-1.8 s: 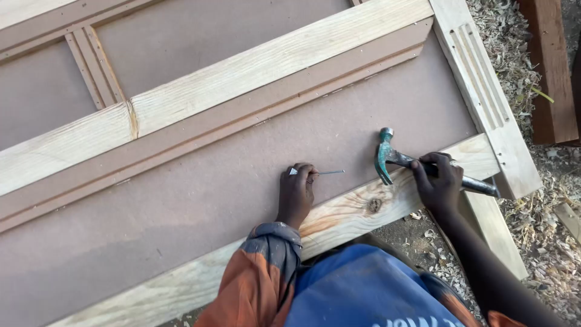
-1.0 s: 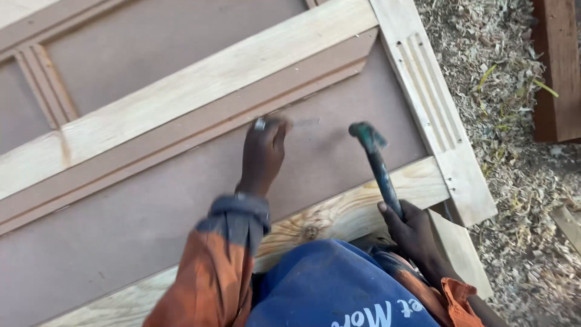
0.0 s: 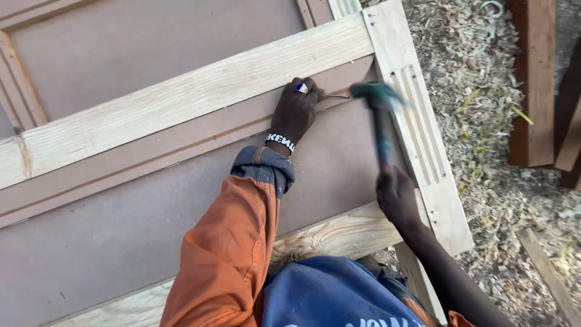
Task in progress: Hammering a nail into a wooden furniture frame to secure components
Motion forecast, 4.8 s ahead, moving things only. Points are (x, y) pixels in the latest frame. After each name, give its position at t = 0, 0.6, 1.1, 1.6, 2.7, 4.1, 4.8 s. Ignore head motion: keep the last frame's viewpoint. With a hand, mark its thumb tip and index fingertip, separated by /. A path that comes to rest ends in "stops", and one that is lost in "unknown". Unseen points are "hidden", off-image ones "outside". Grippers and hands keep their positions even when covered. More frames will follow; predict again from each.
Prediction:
green claw hammer: (383, 132) (397, 122) (388, 133) (392, 176) (324, 118) (352, 168) (337, 144)
long steel nail: (335, 95) (335, 95) (334, 100) (307, 102) (275, 92) (278, 115) (280, 112)
left hand: (320, 95)/(319, 98) (318, 94)/(322, 98) (317, 99)/(317, 103) (289, 103)/(293, 107) (256, 94)/(263, 95) (263, 110)/(266, 111) (258, 109)/(265, 112)
right hand: (388, 166)/(381, 186) (402, 151)/(398, 179) (389, 159)/(386, 188) (395, 206)/(391, 228) (336, 144)/(336, 169) (361, 195)/(357, 221) (348, 171)/(357, 191)

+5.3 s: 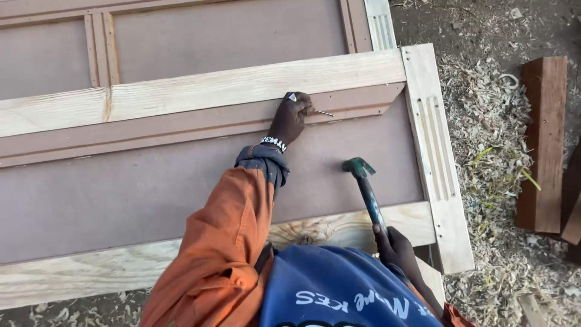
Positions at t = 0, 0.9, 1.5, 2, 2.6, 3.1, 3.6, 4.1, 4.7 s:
green claw hammer: (369, 198) (351, 213) (319, 147) (324, 182) (317, 197) (315, 191) (348, 86) (317, 178) (314, 187)
long steel nail: (322, 113) (266, 118) (264, 120) (264, 122) (250, 102) (254, 104) (259, 105) (256, 107) (268, 98)
left hand: (297, 113)/(311, 111) (251, 117)/(258, 109) (254, 116)/(260, 117) (250, 116)/(260, 117) (237, 99)/(241, 101) (250, 104)/(250, 105) (253, 106)/(253, 107) (250, 111)/(252, 114) (265, 100)/(270, 105)
right hand: (376, 225)/(380, 248) (344, 244)/(337, 266) (301, 188)/(285, 211) (313, 208)/(310, 231) (309, 224)/(304, 250) (307, 216)/(301, 241) (306, 135)/(294, 152) (308, 200)/(304, 227) (305, 212)/(300, 237)

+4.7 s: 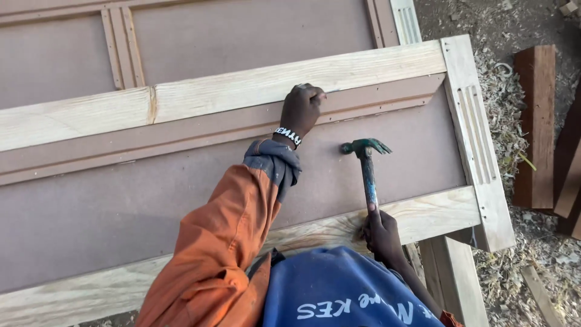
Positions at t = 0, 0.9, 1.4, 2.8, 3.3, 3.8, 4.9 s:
green claw hammer: (369, 178) (367, 178) (362, 123) (345, 166) (350, 170) stops
long steel nail: (329, 92) (315, 101) stops
left hand: (320, 94)/(324, 99) (306, 102)/(307, 100) (308, 100)/(308, 101) (320, 159)/(329, 169) (345, 181)/(346, 188) (362, 184)/(359, 180) (362, 183)/(367, 197)
right hand: (372, 202)/(368, 226) (371, 200)/(367, 225) (364, 152)/(358, 174) (357, 185)/(360, 179) (349, 196)/(352, 193) (366, 192)/(368, 194) (364, 187)/(369, 186)

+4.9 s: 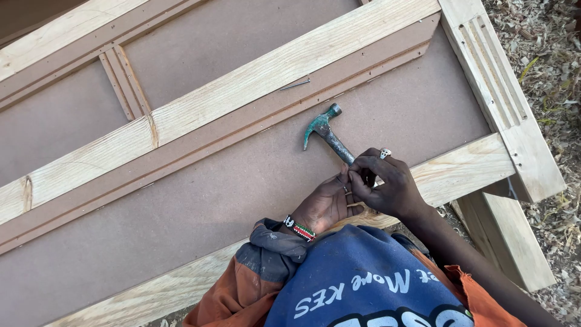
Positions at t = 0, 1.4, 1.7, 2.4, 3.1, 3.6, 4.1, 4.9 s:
green claw hammer: (342, 153) (346, 152) (360, 155) (315, 130) (313, 85) (341, 159) (330, 158) (322, 129)
long steel nail: (294, 85) (300, 87) (264, 116) (251, 130) (250, 130) (255, 150) (239, 115) (242, 112)
left hand: (348, 165)/(357, 178) (291, 97)/(289, 94) (256, 115)/(256, 114) (240, 129)/(242, 127) (235, 129)/(241, 132) (243, 146)/(245, 144) (226, 119)/(231, 115) (232, 115)/(236, 113)
right hand: (346, 171)/(351, 168) (366, 182)/(368, 171) (371, 185)/(378, 181) (323, 162)/(324, 176) (308, 142)/(306, 161) (344, 182)/(357, 199) (336, 182)/(344, 200) (330, 155)/(342, 177)

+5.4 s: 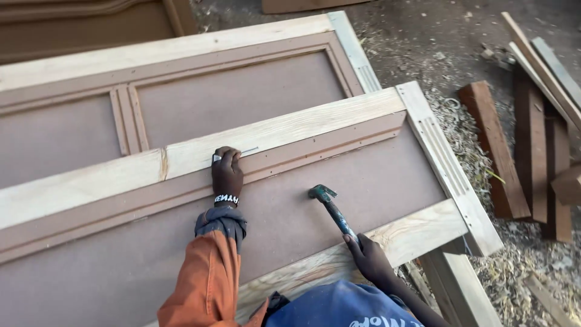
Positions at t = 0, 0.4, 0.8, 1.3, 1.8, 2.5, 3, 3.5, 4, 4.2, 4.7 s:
green claw hammer: (336, 214) (336, 222) (338, 216) (336, 214) (336, 222) (318, 228) (317, 220) (242, 205) (231, 198) (225, 189) (238, 249)
long steel nail: (248, 151) (250, 162) (253, 172) (256, 223) (229, 241) (188, 194) (193, 189) (201, 190) (204, 190) (203, 189) (198, 201)
left hand: (234, 155)/(238, 154) (238, 164)/(240, 164) (241, 178)/(243, 175) (245, 230)/(248, 227) (216, 244)/(221, 242) (169, 193)/(175, 194) (176, 190)/(183, 190) (192, 189)/(192, 191) (189, 190)/(193, 191) (192, 189)/(192, 191) (178, 199)/(190, 190)
right hand: (347, 236)/(358, 254) (341, 241)/(351, 256) (346, 239)/(353, 249) (344, 239)/(354, 250) (340, 243)/(348, 254) (315, 253)/(327, 271) (311, 246)/(315, 274) (239, 237)/(228, 249) (232, 232)/(227, 251) (197, 241)/(201, 253) (236, 275)/(234, 302)

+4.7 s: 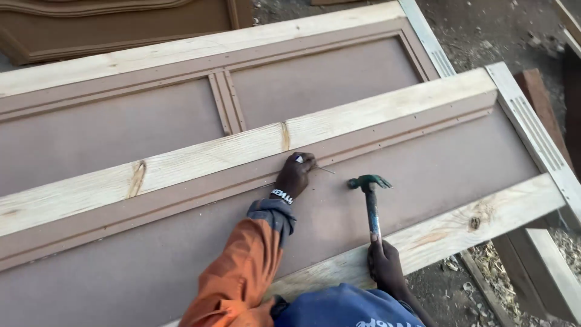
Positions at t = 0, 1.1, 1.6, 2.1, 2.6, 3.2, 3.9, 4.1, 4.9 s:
green claw hammer: (372, 211) (402, 145) (373, 211) (372, 210) (370, 212) (374, 210) (372, 209) (373, 211) (369, 214)
long steel nail: (325, 170) (312, 149) (322, 157) (259, 229) (264, 227) (266, 227) (266, 226) (270, 232) (251, 194)
left hand: (306, 168)/(317, 161) (301, 149)/(303, 150) (307, 155)/(312, 151) (245, 237)/(251, 235) (252, 234)/(255, 233) (254, 232)/(255, 230) (256, 231)/(257, 232) (260, 235)/(259, 237) (239, 197)/(238, 199)
right hand: (374, 233)/(374, 257) (391, 174)/(376, 187) (373, 237)/(379, 257) (371, 234)/(375, 257) (369, 236)/(375, 258) (373, 235)/(373, 253) (371, 233)/(370, 253) (369, 233)/(372, 257) (361, 235)/(369, 247)

